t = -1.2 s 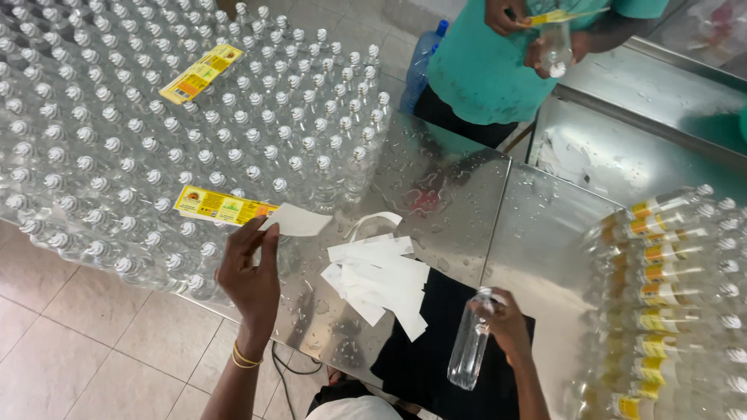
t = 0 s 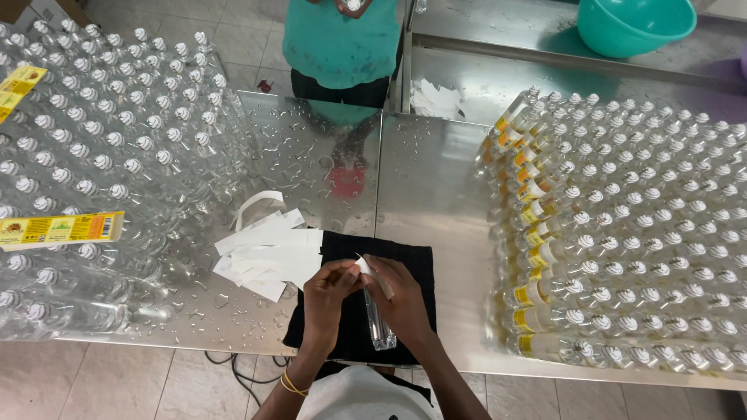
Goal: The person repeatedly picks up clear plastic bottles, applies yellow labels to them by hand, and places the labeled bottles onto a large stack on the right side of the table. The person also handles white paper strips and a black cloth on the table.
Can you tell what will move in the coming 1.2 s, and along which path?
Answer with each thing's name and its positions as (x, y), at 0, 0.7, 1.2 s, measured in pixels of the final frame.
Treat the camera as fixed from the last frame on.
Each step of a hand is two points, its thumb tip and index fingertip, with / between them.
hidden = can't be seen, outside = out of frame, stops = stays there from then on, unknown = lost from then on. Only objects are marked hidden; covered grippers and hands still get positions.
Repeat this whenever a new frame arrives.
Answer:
label strip with white backing: (364, 267) (376, 276) (380, 285)
right hand: (366, 280)/(366, 256) (369, 285)/(375, 263) (409, 270)/(402, 272)

